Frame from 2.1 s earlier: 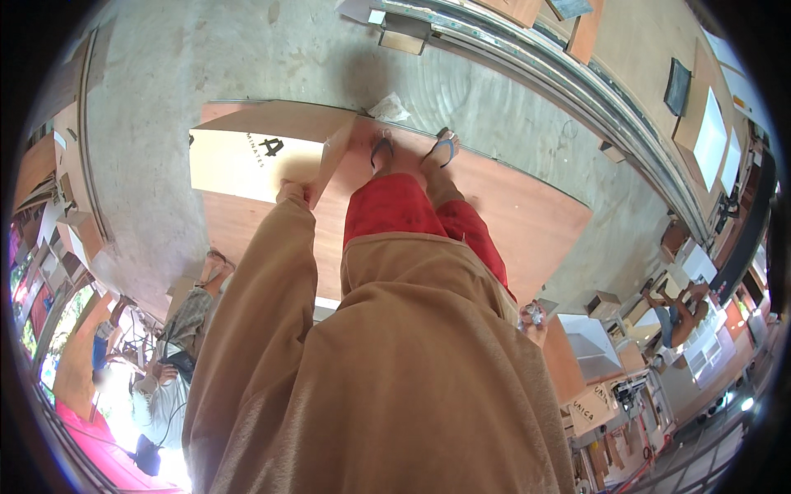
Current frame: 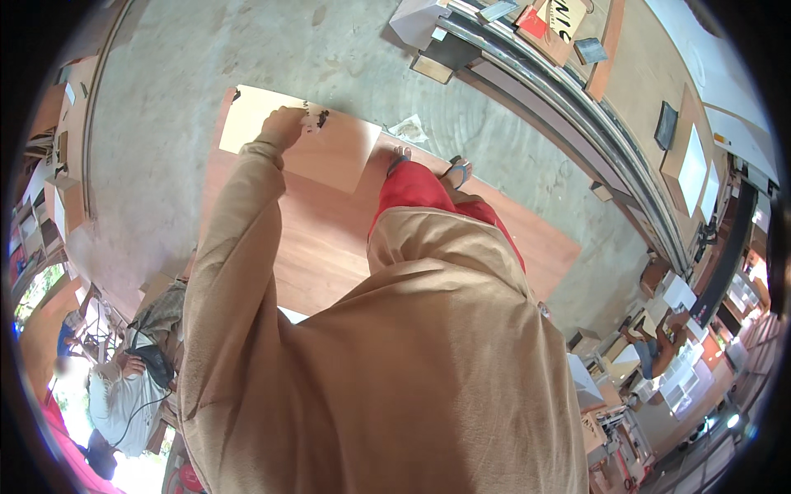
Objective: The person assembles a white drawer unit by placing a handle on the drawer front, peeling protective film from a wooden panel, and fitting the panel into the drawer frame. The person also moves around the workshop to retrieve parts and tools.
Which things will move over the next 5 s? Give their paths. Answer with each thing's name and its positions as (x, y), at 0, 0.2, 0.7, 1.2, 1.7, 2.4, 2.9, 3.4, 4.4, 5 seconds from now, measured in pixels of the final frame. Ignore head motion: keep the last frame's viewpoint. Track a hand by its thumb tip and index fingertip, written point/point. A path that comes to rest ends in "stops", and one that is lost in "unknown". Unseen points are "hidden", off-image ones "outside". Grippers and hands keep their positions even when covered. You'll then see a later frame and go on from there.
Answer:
crumpled clear plastic film wad: hidden (538, 306) (536, 303) (536, 304) (552, 275) (627, 305) (649, 318) (670, 282) (688, 205) (662, 214)
clear protective film with black lettering: (300, 120) (266, 110) (250, 111) (233, 113) hidden hidden hidden hidden hidden hidden
left hand: (300, 126)/(298, 117) (248, 106)/(247, 96) (261, 102)/(246, 106) (233, 126)/(221, 110) unknown
right hand: (538, 303)/(546, 294) (534, 305)/(542, 297) (531, 303)/(538, 294) (530, 299)/(536, 291) (552, 264)/(560, 256) (640, 326)/(654, 258) (647, 307)/(657, 311) (652, 340)/(674, 331) (682, 196)/(688, 193) (665, 206)/(668, 195)

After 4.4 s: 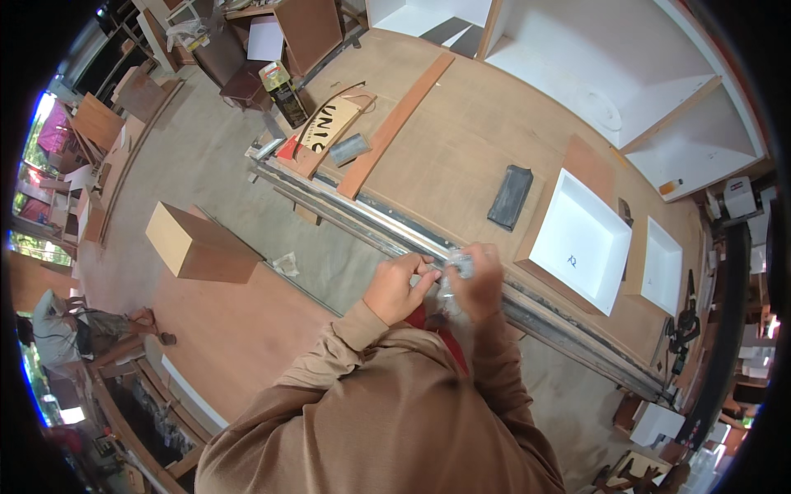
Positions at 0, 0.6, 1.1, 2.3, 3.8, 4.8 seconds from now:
crumpled clear plastic film wad: (455, 274) (490, 319) (468, 374) (444, 401) (445, 378) (418, 202)
long thin edge-banding strip: (319, 109) (319, 109) (319, 109) (345, 92) (350, 111) (413, 175)
left hand: (438, 279)/(431, 270) (370, 160)/(365, 156) (369, 110)/(372, 100) (326, 73)/(328, 74) (342, 128)/(337, 126) (413, 172)/(423, 161)
right hand: (455, 267)/(468, 257) (495, 306)/(508, 288) (478, 354)/(490, 354) (466, 377)/(464, 385) (465, 360)/(471, 364) (438, 182)/(437, 178)

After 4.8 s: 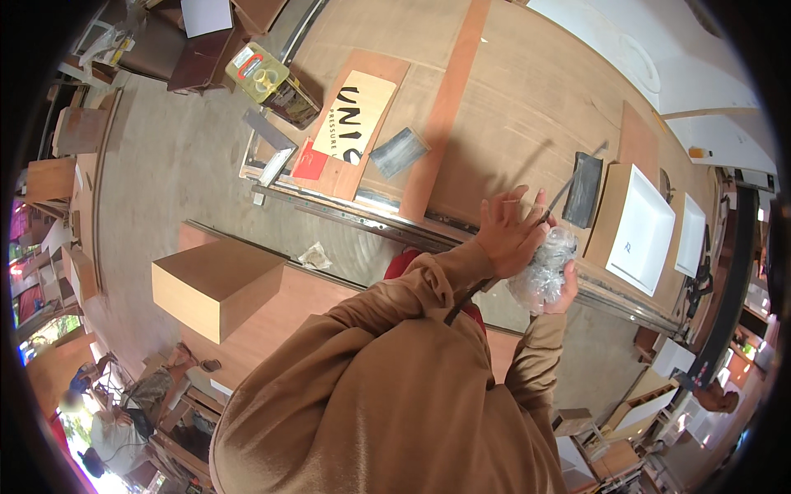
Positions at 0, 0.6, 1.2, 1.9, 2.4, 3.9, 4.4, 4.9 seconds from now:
crumpled clear plastic film wad: (544, 269) (599, 324) (590, 428) (528, 447) (443, 493) (294, 363) (183, 376) (117, 339)
long thin edge-banding strip: (531, 228) (590, 302) (571, 408) (551, 428) (472, 473) (277, 360) (172, 367) (109, 331)
dark-backed laminate offcut with UNIC lettering: (353, 117) (353, 111) (372, 97) (542, 429) (451, 474) (298, 360) (189, 374) (121, 335)
left hand: (542, 237)/(544, 211) (378, 122)/(350, 114) (346, 86)/(393, 92) (527, 428)/(526, 429) (433, 477)/(444, 465) (391, 461)/(391, 458) (291, 426)/(294, 423) (197, 377)/(197, 372)
right hand: (575, 260)/(552, 225) (621, 324)/(615, 275) (595, 433)/(608, 402) (530, 450)/(541, 448) outside/(463, 492) (273, 371)/(278, 344) (173, 378)/(170, 357) (112, 341)/(106, 319)

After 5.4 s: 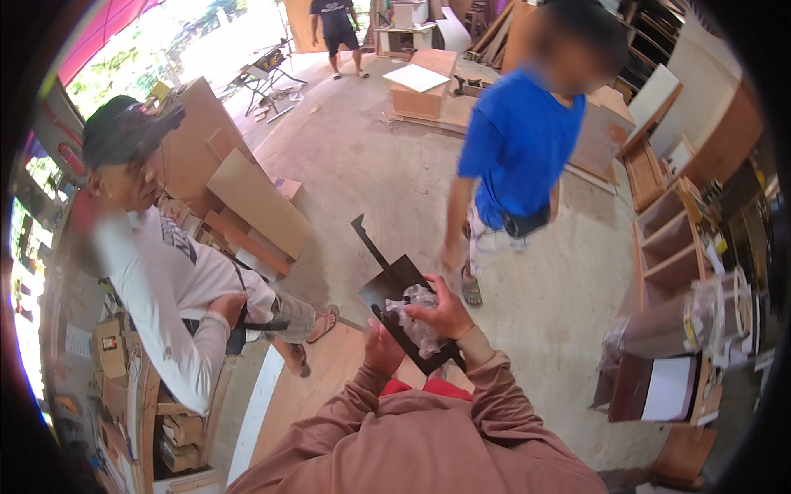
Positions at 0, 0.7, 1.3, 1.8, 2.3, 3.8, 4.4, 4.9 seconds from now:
crumpled clear plastic film wad: (420, 319) (401, 130) (345, 76) (295, 75) (252, 73) (159, 128) (139, 140) (119, 158)
long thin edge-banding strip: (395, 278) (396, 115) (337, 73) (288, 75) (247, 74) (155, 128) (137, 140) (115, 160)
dark-backed laminate offcut with UNIC lettering: (410, 314) (399, 127) (345, 76) (294, 75) (252, 74) (158, 128) (139, 139) (118, 159)
left hand: (372, 315)/(402, 304) (401, 127)/(395, 129) (342, 73)/(338, 80) (293, 72)/(290, 82) (249, 73)/(248, 80) (156, 129)/(157, 132) (137, 144)/(139, 144) (118, 157)/(116, 163)
right hand: (408, 308)/(428, 271) (406, 116)/(408, 106) (350, 71)/(347, 71) (297, 70)/(291, 69) (256, 68)/(252, 69) (159, 124)/(158, 123) (140, 134)/(139, 134) (145, 140)/(147, 139)

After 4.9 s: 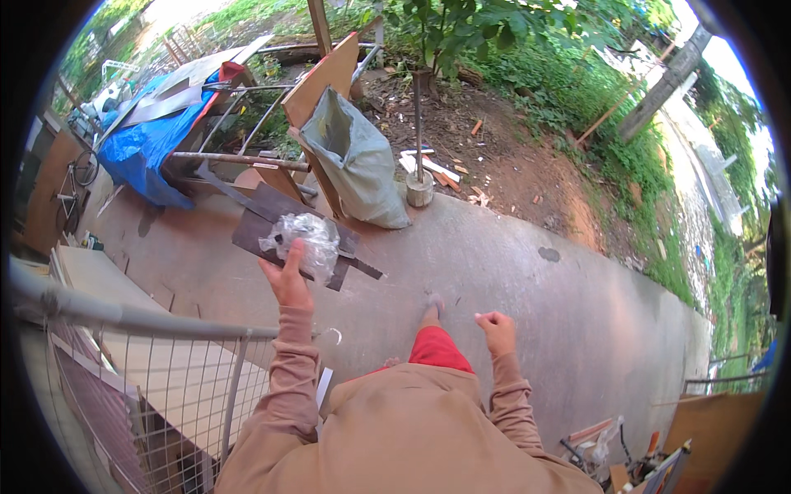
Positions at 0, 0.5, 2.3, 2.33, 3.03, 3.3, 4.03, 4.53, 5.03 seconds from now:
crumpled clear plastic film wad: (305, 243) (297, 135) hidden hidden hidden hidden hidden hidden hidden
long thin edge-banding strip: (278, 217) (274, 127) hidden hidden hidden hidden hidden hidden hidden
dark-backed laminate offcut with UNIC lettering: (294, 237) (288, 132) hidden hidden hidden hidden hidden hidden hidden
green woven sack: (355, 161) (355, 161) (350, 159) (351, 159) (359, 181) (359, 181) hidden hidden hidden
left hand: (298, 242)/(274, 233) (296, 132)/(267, 138) (361, 273)/(354, 279) (373, 279)/(367, 287) (422, 407)/(405, 414) (440, 478)/(425, 485) outside outside outside
right hand: (477, 314)/(482, 322) (368, 164)/(377, 175) (364, 158)/(375, 165) (364, 158)/(375, 164) (405, 381)/(398, 386) (420, 471)/(416, 479) outside outside outside

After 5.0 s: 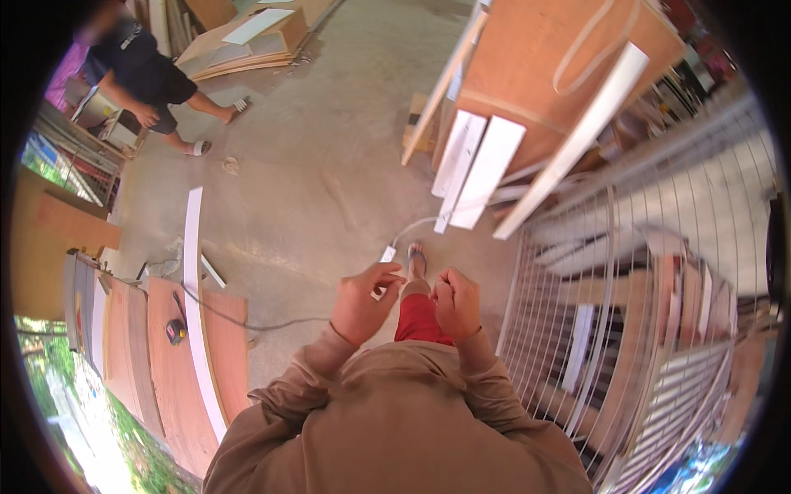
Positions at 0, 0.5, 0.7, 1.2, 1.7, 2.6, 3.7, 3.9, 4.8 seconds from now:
left hand: (395, 280)/(399, 264) (340, 90)/(336, 88) (324, 81)/(321, 81) outside outside outside outside/(616, 1) (618, 6)/(616, 8) (640, 42)/(641, 43)
right hand: (442, 277)/(440, 285) (421, 109)/(431, 118) (378, 93)/(392, 99) (395, 40)/(396, 41) (421, 0)/(423, 4) outside (620, 5)/(620, 6) (627, 15)/(627, 16) (651, 48)/(652, 48)

